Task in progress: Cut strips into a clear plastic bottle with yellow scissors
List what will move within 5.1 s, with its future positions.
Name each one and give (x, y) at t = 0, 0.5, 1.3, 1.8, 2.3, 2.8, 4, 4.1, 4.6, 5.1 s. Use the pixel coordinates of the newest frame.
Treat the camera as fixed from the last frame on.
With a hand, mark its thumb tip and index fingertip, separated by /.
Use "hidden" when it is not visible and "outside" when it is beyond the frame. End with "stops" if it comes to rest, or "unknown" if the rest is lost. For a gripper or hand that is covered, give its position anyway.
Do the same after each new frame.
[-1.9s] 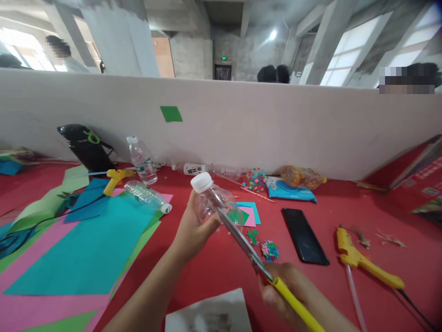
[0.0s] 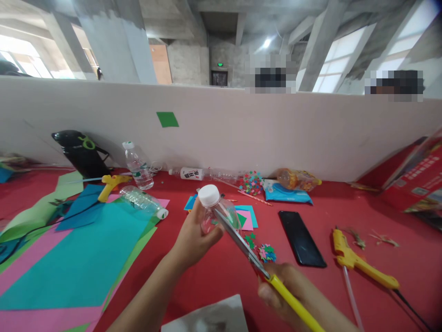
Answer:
cut clear plastic bottle top with white cap: (218, 212) (209, 201) (212, 205) (215, 205) (214, 207) (196, 201) (206, 206) (207, 205) (206, 205) (202, 204)
yellow-handled scissors: (266, 274) (272, 259) (264, 260) (267, 258) (266, 261) (266, 273) (266, 281) stops
left hand: (221, 223)/(217, 199) (217, 207)/(214, 190) (216, 209)/(218, 189) (212, 204)/(220, 192) (219, 212)/(220, 198) (198, 193)/(203, 190) (213, 201)/(215, 197) (212, 202)/(215, 198) (211, 202)/(214, 198) (209, 200)/(211, 196)
right hand: (254, 283)/(274, 293) (266, 268)/(273, 290) (252, 270)/(274, 284) (255, 267)/(276, 281) (251, 271)/(272, 283) (260, 310)/(266, 293) (261, 303)/(274, 309) (261, 303)/(274, 306) (260, 305)/(271, 308) (255, 292)/(271, 303)

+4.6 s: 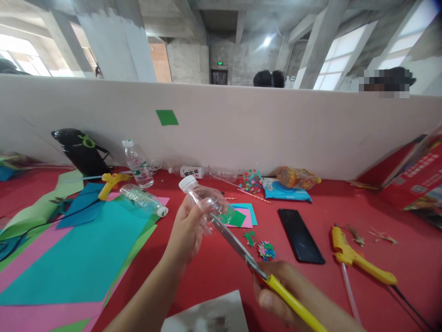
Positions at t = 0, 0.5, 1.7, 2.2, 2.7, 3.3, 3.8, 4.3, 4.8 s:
cut clear plastic bottle top with white cap: (205, 202) (202, 200) (205, 203) (209, 204) (211, 207) stops
left hand: (210, 198)/(213, 195) (208, 196)/(210, 192) (213, 202)/(217, 196) (219, 204)/(217, 199) (225, 206)/(221, 202) (226, 211)/(222, 201) (221, 211)/(221, 202) stops
right hand: (258, 298)/(269, 302) (253, 286)/(270, 297) (253, 289)/(269, 298) (252, 292)/(266, 297) unknown

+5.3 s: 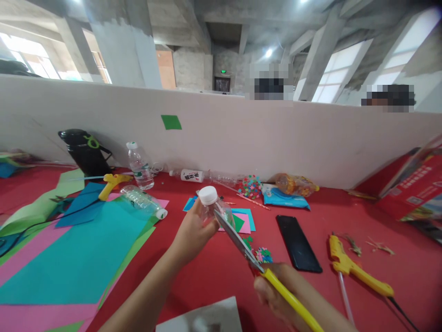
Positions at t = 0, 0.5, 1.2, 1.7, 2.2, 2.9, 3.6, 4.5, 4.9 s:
cut clear plastic bottle top with white cap: (215, 210) (235, 222) (239, 226) (236, 224) (223, 219) (200, 204) stops
yellow-handled scissors: (261, 269) (277, 232) (287, 229) (281, 232) (270, 241) (261, 277) (260, 280) stops
left hand: (221, 212)/(219, 201) (237, 232)/(241, 212) (237, 221)/(244, 213) (239, 227)/(240, 212) (228, 213)/(228, 207) (202, 195)/(207, 191) (207, 199)/(212, 195) (204, 199)/(208, 193) (206, 201)/(211, 195)
right hand: (246, 278)/(271, 295) (256, 242)/(271, 259) (266, 237)/(274, 267) (255, 245)/(262, 264) (253, 253)/(261, 272) (257, 302)/(268, 305) (259, 305)/(267, 309) (252, 296)/(272, 310) (245, 294)/(269, 306)

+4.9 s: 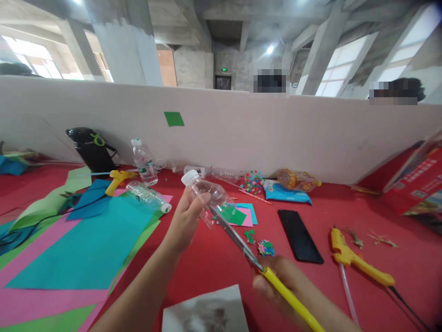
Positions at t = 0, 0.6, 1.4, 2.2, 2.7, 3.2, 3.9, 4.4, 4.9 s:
cut clear plastic bottle top with white cap: (206, 196) (209, 197) (213, 201) (216, 202) (216, 203) (216, 203) (215, 198) (215, 201) (217, 203)
yellow-handled scissors: (261, 267) (261, 268) (261, 265) (263, 261) (263, 260) (262, 259) (269, 246) (263, 254) (264, 248)
left hand: (209, 192)/(214, 187) (214, 195)/(216, 190) (222, 200)/(219, 192) (223, 204)/(224, 195) (221, 205)/(222, 196) (220, 206)/(222, 196) (211, 204)/(218, 187) (211, 201)/(218, 192) (222, 202)/(222, 193)
right hand: (247, 275)/(270, 289) (250, 276)/(269, 289) (251, 268)/(270, 292) (256, 267)/(272, 288) (246, 267)/(274, 284) (245, 265)/(271, 282) (256, 252)/(270, 275) (248, 264)/(274, 279) (250, 255)/(272, 273)

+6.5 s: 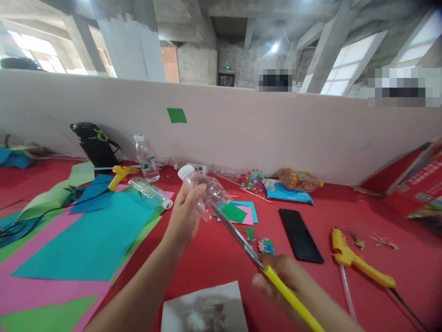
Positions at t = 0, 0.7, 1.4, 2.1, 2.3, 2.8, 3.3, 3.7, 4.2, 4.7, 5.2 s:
cut clear plastic bottle top with white cap: (204, 190) (203, 190) (208, 193) (214, 196) (213, 196) (214, 198) (213, 197) (214, 201) (210, 195) (212, 197) (213, 196)
yellow-handled scissors: (262, 266) (263, 272) (264, 271) (265, 267) (265, 265) (267, 264) (266, 260) (271, 257) (256, 254) stops
left hand: (205, 184)/(207, 180) (207, 188)/(208, 181) (215, 195)/(213, 185) (226, 198)/(220, 190) (228, 200)/(219, 190) (221, 203)/(220, 191) (218, 203)/(220, 190) (216, 206)/(221, 193) (211, 203)/(214, 190) (215, 203)/(220, 191) (215, 206)/(220, 192)
right hand: (245, 276)/(272, 287) (243, 279)/(268, 292) (245, 281)/(270, 291) (259, 274)/(276, 290) (258, 269)/(274, 296) (261, 269)/(279, 292) (258, 264)/(273, 291) (264, 263)/(271, 295) (250, 260)/(262, 288) (244, 261)/(257, 283) (241, 261)/(264, 280)

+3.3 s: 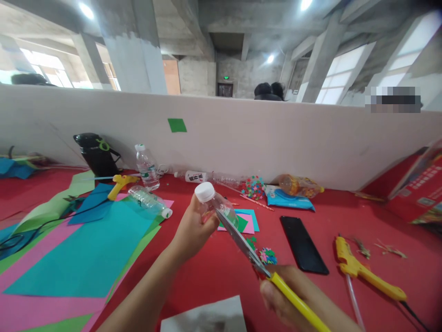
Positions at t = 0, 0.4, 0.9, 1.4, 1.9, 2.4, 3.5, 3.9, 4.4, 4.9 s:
yellow-handled scissors: (268, 273) (273, 270) (257, 266) (258, 270) (259, 267) (261, 269) (262, 265) (259, 265) (258, 263) (279, 236)
right hand: (259, 278)/(276, 307) (266, 277)/(275, 311) (252, 274)/(265, 304) (245, 274)/(260, 298) (243, 274)/(267, 294) (256, 276)/(267, 304) (250, 269)/(266, 293) (243, 272)/(269, 290) (242, 269)/(269, 288) (265, 240)/(272, 261)

